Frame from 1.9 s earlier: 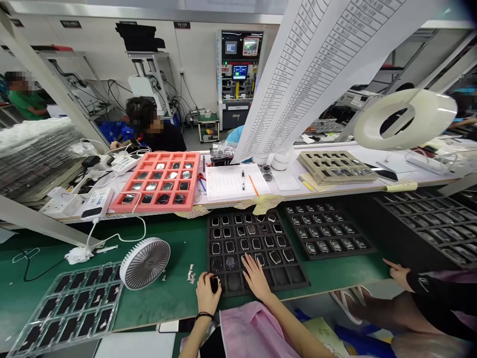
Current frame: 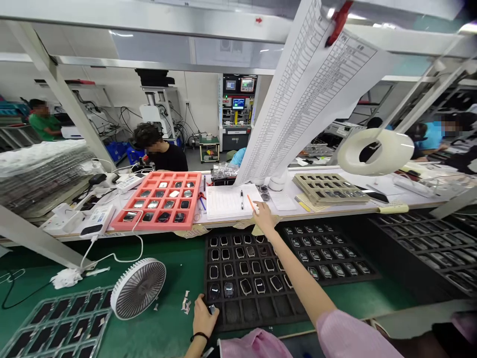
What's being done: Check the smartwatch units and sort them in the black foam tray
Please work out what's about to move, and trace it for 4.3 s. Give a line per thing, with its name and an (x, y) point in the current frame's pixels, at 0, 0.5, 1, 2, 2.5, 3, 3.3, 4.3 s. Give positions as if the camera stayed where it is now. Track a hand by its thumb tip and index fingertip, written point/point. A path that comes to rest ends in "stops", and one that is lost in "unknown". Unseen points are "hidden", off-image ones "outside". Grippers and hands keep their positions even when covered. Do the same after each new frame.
orange pry stick: (252, 204) (251, 200) (250, 220) hidden hidden hidden hidden (255, 311)
right hand: (256, 210)/(253, 202) (246, 203)/(248, 202) (256, 228)/(250, 226) (257, 307)/(254, 312) (256, 308)/(253, 311) (257, 308)/(253, 313) (257, 309)/(253, 313) (262, 312)/(256, 316)

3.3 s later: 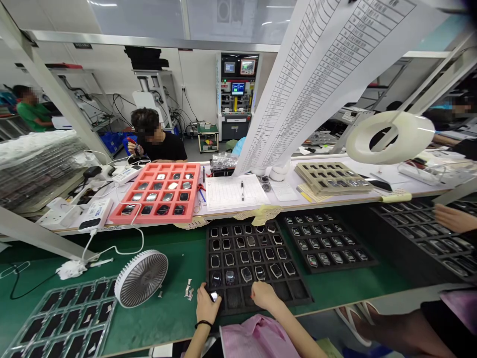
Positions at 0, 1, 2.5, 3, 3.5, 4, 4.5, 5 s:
orange pry stick: hidden (255, 297) (245, 284) (237, 270) (245, 244) (247, 248) (245, 250) (235, 249)
smartwatch unit: hidden hidden hidden hidden (252, 242) (252, 243) (251, 246) (243, 250)
left hand: (215, 296)/(206, 284) (215, 297)/(207, 284) (239, 290)/(245, 294) (235, 272)/(239, 278) (242, 246)/(245, 256) (245, 250)/(248, 262) (244, 250)/(248, 263) (242, 248)/(240, 259)
right hand: (257, 296)/(253, 299) (262, 298)/(256, 302) (248, 247)/(248, 248) (256, 218)/(257, 216) (253, 236)/(251, 237) (249, 234)/(249, 241) (247, 234)/(247, 242) (240, 240)/(240, 248)

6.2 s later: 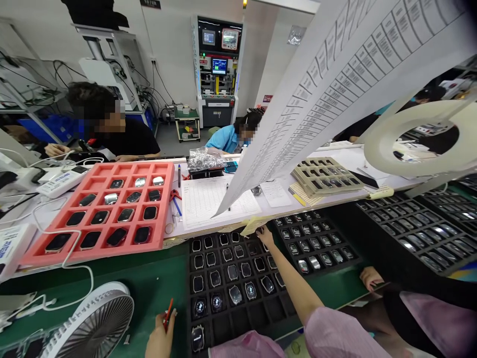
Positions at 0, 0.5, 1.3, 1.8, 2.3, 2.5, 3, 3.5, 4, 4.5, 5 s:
orange pry stick: (168, 313) (183, 311) (225, 287) (224, 287) (222, 285) (218, 281) (172, 306) (169, 306) (231, 285) (231, 289) (231, 291)
smartwatch unit: (260, 231) (253, 242) (229, 280) (229, 280) (231, 282) (228, 283) (264, 228) (261, 233) stops
smartwatch unit: hidden hidden hidden hidden hidden hidden hidden (266, 244) (242, 270) (238, 283) (237, 285)
left hand: (171, 314)/(170, 318) (183, 314)/(186, 317) (223, 291)/(227, 306) (222, 291)/(227, 305) (221, 289)/(223, 302) (227, 283)/(224, 294) (177, 304)/(178, 315) (173, 303)/(174, 313) (231, 290)/(234, 298) (231, 294)/(234, 307) (231, 297)/(235, 309)

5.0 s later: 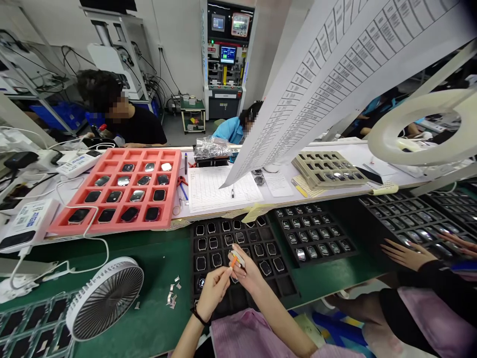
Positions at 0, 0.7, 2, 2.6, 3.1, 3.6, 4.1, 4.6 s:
orange pry stick: (232, 265) (181, 275) (228, 260) (225, 268) (224, 272) (219, 269) (192, 283) (171, 293)
smartwatch unit: (238, 259) (265, 234) stops
smartwatch unit: (253, 236) (253, 236) (233, 251) (232, 260) (231, 265) (228, 265) (246, 243) (251, 240)
left hand: (232, 268)/(235, 280) (187, 274)/(184, 285) (228, 262)/(229, 275) (227, 270)/(228, 283) (225, 276)/(229, 287) (222, 270)/(223, 282) unknown
right hand: (233, 247)/(235, 253) (261, 226)/(262, 231) (228, 241)/(230, 247) (226, 250)/(230, 255) (225, 254)/(226, 261) (223, 256)/(227, 266) (240, 241)/(242, 244) (244, 257)/(240, 253)

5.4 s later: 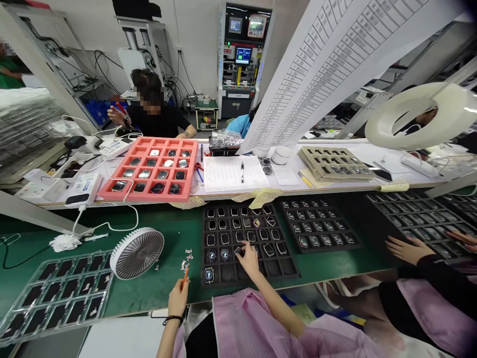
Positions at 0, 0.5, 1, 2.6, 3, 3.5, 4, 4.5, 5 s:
orange pry stick: (183, 280) (176, 288) (182, 281) (209, 232) (209, 230) (209, 247) (209, 246) (214, 251) (199, 267)
left hand: (187, 277)/(189, 285) (180, 286)/(183, 294) (185, 282)/(187, 289) (210, 233)/(207, 228) (212, 230)/(209, 227) (212, 248)/(207, 241) (214, 244)/(209, 240) (216, 251)/(213, 244) (206, 267)/(203, 269)
right hand: (242, 251)/(242, 244) (253, 216)/(254, 215) (259, 214)/(260, 213) (241, 255)/(236, 247) stops

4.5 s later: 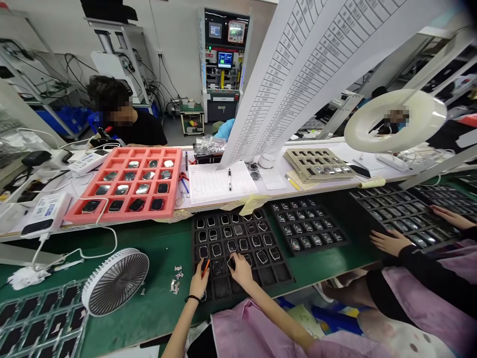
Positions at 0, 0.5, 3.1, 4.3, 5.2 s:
orange pry stick: (206, 266) (189, 288) hidden (218, 255) (212, 261)
smartwatch unit: (232, 264) (231, 263) (231, 264) (226, 251) (221, 253)
left hand: (207, 267)/(203, 258) (196, 287)/(194, 288) unknown
right hand: (234, 268)/(230, 259) (233, 268)/(231, 259) (233, 269)/(230, 262) (220, 240)/(219, 246) (215, 243)/(215, 252)

